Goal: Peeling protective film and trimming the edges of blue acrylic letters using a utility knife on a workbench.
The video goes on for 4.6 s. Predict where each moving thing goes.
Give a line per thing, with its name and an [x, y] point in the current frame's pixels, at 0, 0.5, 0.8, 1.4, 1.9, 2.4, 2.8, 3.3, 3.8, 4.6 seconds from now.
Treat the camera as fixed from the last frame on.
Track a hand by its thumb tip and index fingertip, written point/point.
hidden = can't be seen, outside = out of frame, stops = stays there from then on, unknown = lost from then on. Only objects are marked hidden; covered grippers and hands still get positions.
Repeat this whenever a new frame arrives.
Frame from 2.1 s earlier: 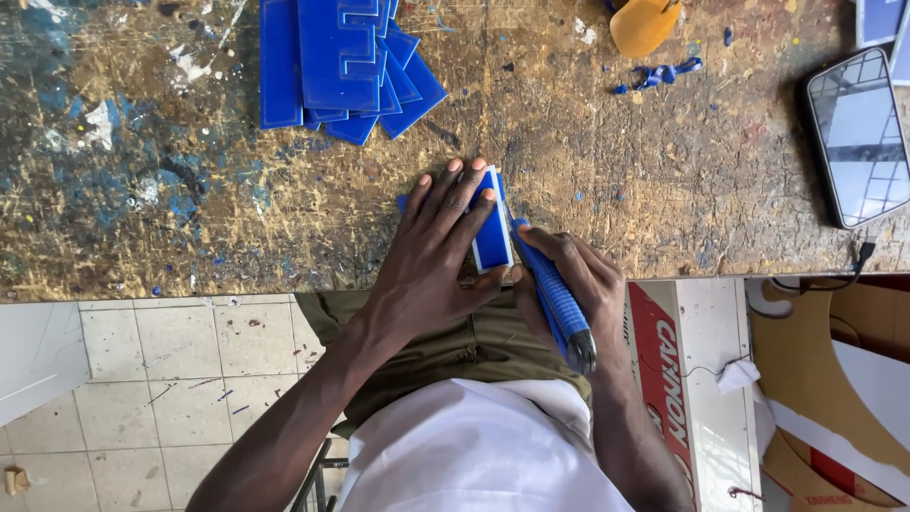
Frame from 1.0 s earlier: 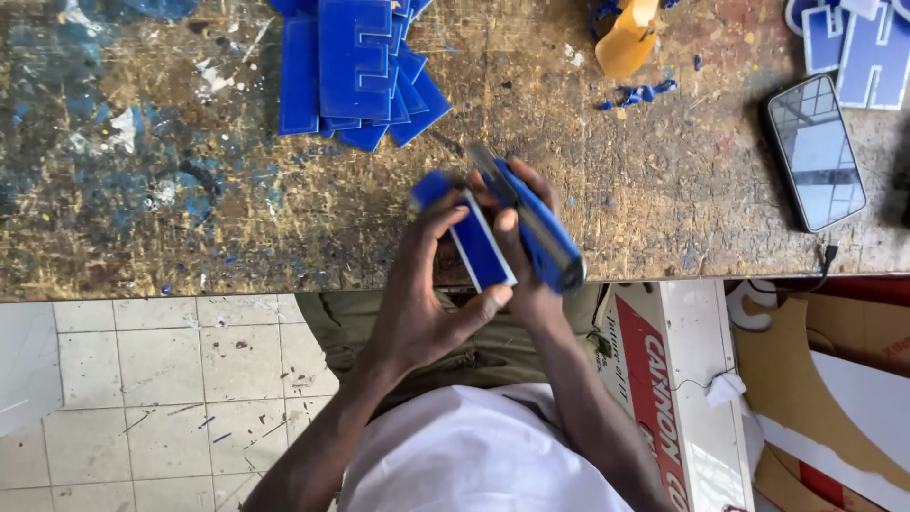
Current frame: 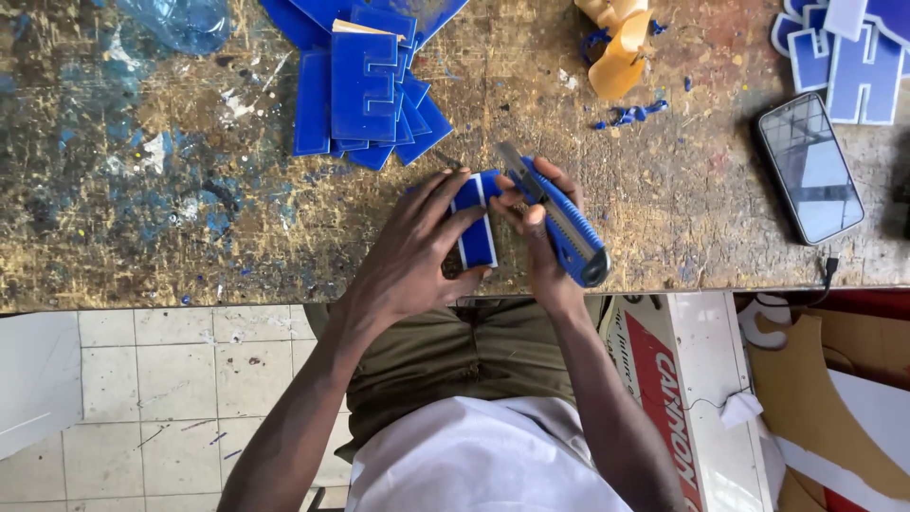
blue utility knife: [555, 218] [560, 232] [567, 230] [555, 235] [552, 235] [551, 232] stops
blue acrylic letter I with white border: [473, 222] [479, 216] [484, 208] [485, 204] stops
blue acrylic letter I: [483, 185] [491, 183] [463, 184] stops
left hand: [487, 276]/[481, 214] [486, 269]/[496, 207] [493, 256]/[501, 188] [498, 255]/[497, 178] [504, 257]/[499, 179] [505, 255]/[499, 179] [505, 252]/[499, 177] [505, 245]/[499, 170] stops
right hand: [534, 208]/[539, 160] [530, 219]/[555, 171] [536, 217]/[559, 171] [519, 219]/[540, 194] [522, 220]/[544, 192] [522, 216]/[541, 190] [521, 217]/[536, 190] [517, 219]/[535, 193] stops

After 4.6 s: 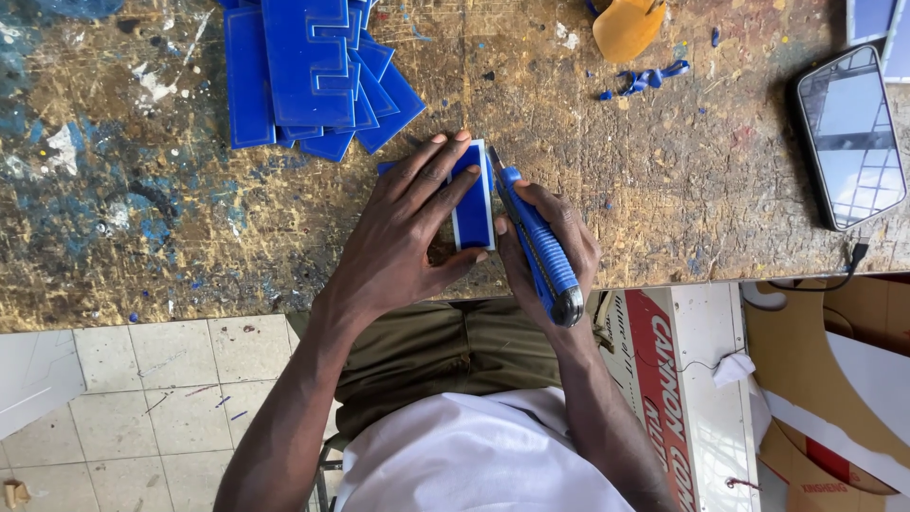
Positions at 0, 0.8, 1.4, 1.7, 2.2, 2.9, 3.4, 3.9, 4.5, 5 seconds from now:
blue utility knife: [539, 239] [525, 244] [533, 263] [539, 288] [593, 268] [571, 217] [539, 235] [568, 223] stops
blue acrylic letter I with white border: [472, 198] [469, 195] [469, 197] [471, 199] [451, 208] [303, 192] stops
blue acrylic letter I: [435, 175] [432, 172] [432, 173] [435, 176] [467, 177] [431, 175] stops
left hand: [489, 249]/[480, 166] [486, 245]/[480, 169] [491, 246]/[478, 170] [492, 251]/[480, 173] [475, 272]/[451, 182] [465, 228]/[477, 194] [461, 195]/[479, 195] [454, 196]/[480, 196] [453, 195]/[481, 195] [454, 203]/[479, 202]
right hand: [502, 223]/[521, 190] [493, 226]/[514, 194] [498, 242]/[520, 213] [505, 268]/[520, 239] [549, 270]/[600, 240] [542, 253]/[575, 189] [525, 256]/[509, 209] [549, 246]/[503, 206] stops

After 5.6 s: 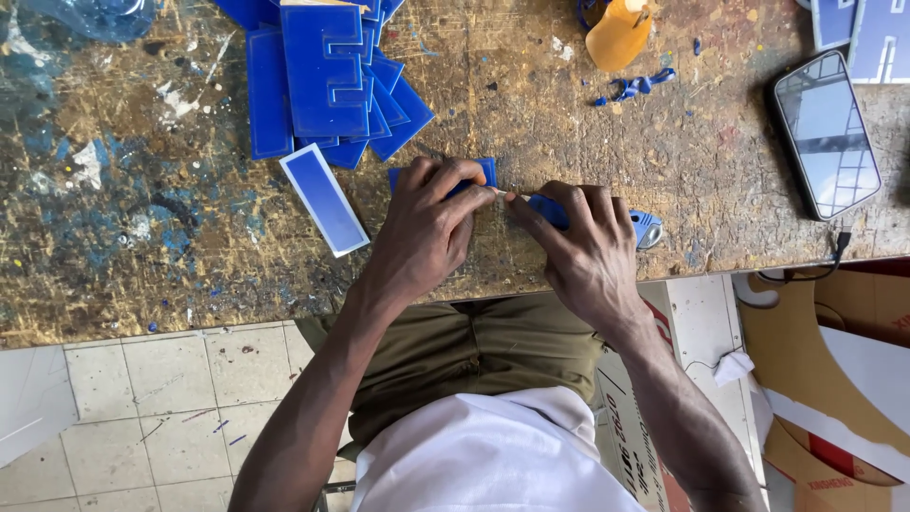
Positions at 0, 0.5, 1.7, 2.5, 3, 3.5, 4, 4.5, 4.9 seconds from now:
blue utility knife: [572, 216] [575, 220] [572, 219] [572, 219] [578, 203] [576, 196] [583, 195] [584, 190] [580, 188]
left hand: [467, 203]/[495, 201] [468, 199]/[499, 187] [475, 202]/[502, 189] [477, 202]/[501, 186] [472, 201]/[498, 193] [476, 207]/[500, 186] [480, 175]/[489, 176] [474, 178]/[487, 180] [478, 178]/[484, 182]
right hand: [555, 233]/[510, 198] [554, 235]/[516, 210] [554, 232]/[518, 206] [550, 229]/[515, 200] [556, 219]/[516, 200] [552, 206]/[515, 189] stops

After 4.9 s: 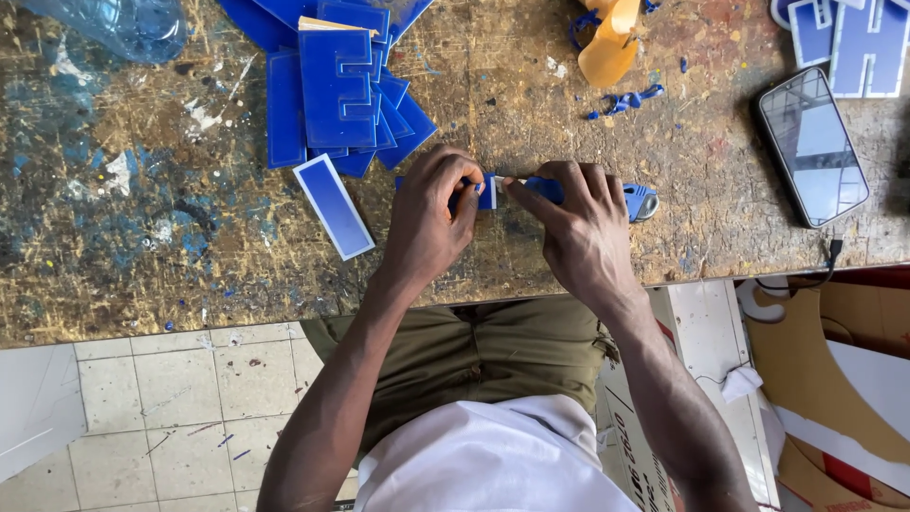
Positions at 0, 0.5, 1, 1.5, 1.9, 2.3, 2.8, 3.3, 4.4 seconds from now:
blue utility knife: [572, 193] [582, 139] [569, 134] [587, 150] [587, 180] [588, 181] [578, 166] [573, 152] [542, 168]
blue acrylic letter I: [448, 193] [449, 193] [447, 192] [452, 202] [452, 200] [458, 202] [450, 206] [448, 202] [449, 214]
left hand: [474, 184]/[480, 188] [473, 184]/[479, 187] [471, 184]/[479, 187] [477, 191]/[489, 191] [490, 193]/[497, 193] [479, 176]/[485, 181] [466, 197]/[482, 199] [465, 206]/[489, 203] [463, 204]/[471, 197]
right hand: [552, 208]/[512, 192] [539, 169]/[517, 179] [525, 164]/[510, 174] [563, 170]/[527, 170] [555, 201]/[522, 193] [555, 202]/[519, 195] [541, 197]/[515, 199] [532, 193]/[514, 195] [529, 191]/[485, 203]

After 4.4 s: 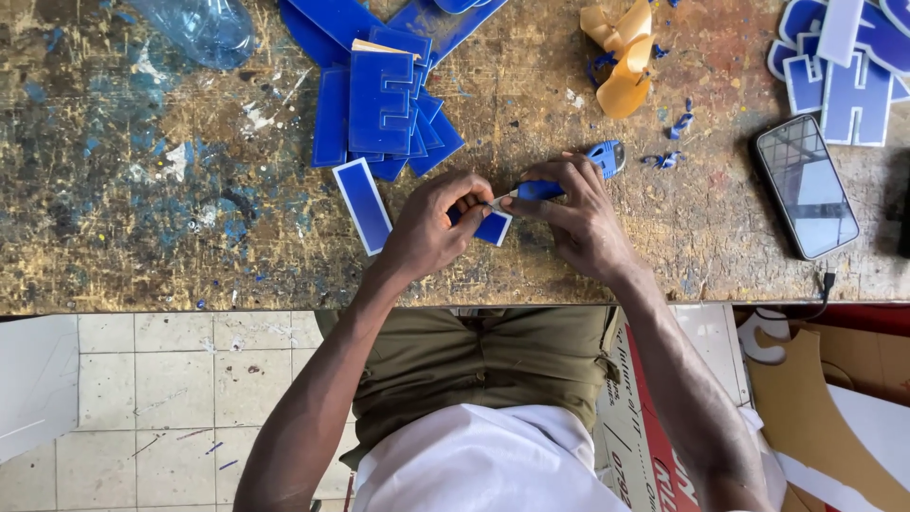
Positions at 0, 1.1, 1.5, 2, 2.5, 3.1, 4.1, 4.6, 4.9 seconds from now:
blue utility knife: [557, 181] [562, 225] [553, 233] [543, 257] [572, 246] [560, 293] [551, 301] stops
thin strip of blue film: [479, 205] [419, 184] [385, 188] [418, 206] [424, 183] [384, 213] [390, 185] stops
left hand: [483, 209]/[492, 202] [416, 186]/[388, 169] [358, 177]/[352, 166] [423, 177]/[431, 175] [390, 201]/[427, 169] [411, 208]/[424, 201] [472, 254]/[479, 257] stops
right hand: [544, 202]/[504, 208] [518, 245]/[481, 248] [511, 252]/[480, 249] [523, 263]/[505, 235] [560, 241]/[547, 214] [532, 297]/[511, 282] [529, 314]/[500, 278] stops

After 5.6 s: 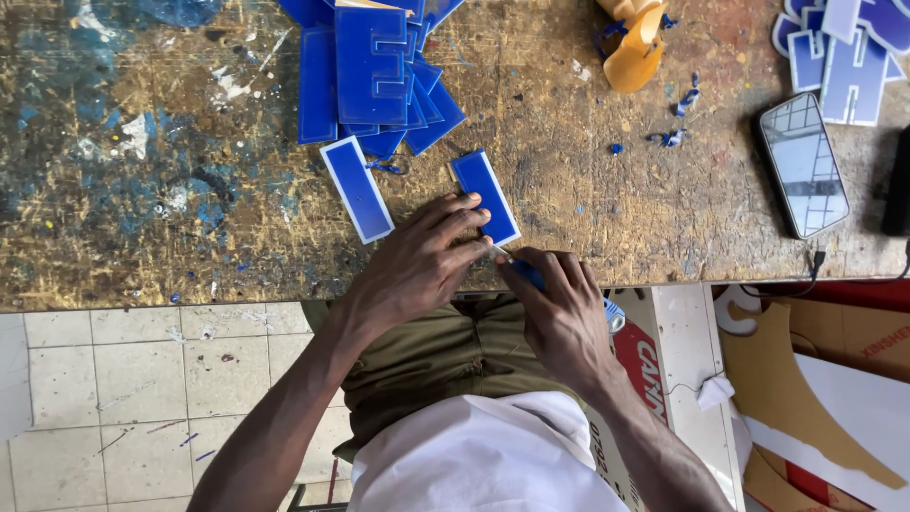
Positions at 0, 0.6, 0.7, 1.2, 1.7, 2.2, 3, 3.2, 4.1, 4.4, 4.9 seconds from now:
blue utility knife: [555, 287] [551, 281] [551, 280] [589, 221] [601, 231] [601, 231] [601, 231] [601, 231] [591, 225] [584, 249] [578, 243]
blue acrylic letter I: [485, 199] [487, 200] [487, 200] [490, 200] [483, 202] [480, 213] [504, 233] [515, 236] [505, 224] [508, 185] [514, 186]
thin strip of blue film: hidden hidden hidden hidden [451, 176] [415, 161] [477, 183] [520, 194] [571, 154] stops
left hand: [476, 254]/[489, 251] [489, 248]/[494, 244] [488, 242]/[488, 244] [488, 234]/[490, 244] [444, 164]/[450, 165] [398, 142]/[405, 137] [491, 194]/[484, 160] [539, 201]/[535, 145] [479, 241]/[465, 208] [506, 225]/[468, 206] [476, 227]/[484, 211]
right hand: [530, 299]/[502, 269] [529, 284]/[500, 264] [528, 283]/[499, 265] [559, 222]/[547, 188] [500, 244]/[483, 224] [516, 251]/[482, 238] [542, 223]/[505, 213] [525, 218]/[522, 187] [572, 231]/[584, 187] [570, 255]/[548, 221] [549, 257]/[514, 243]

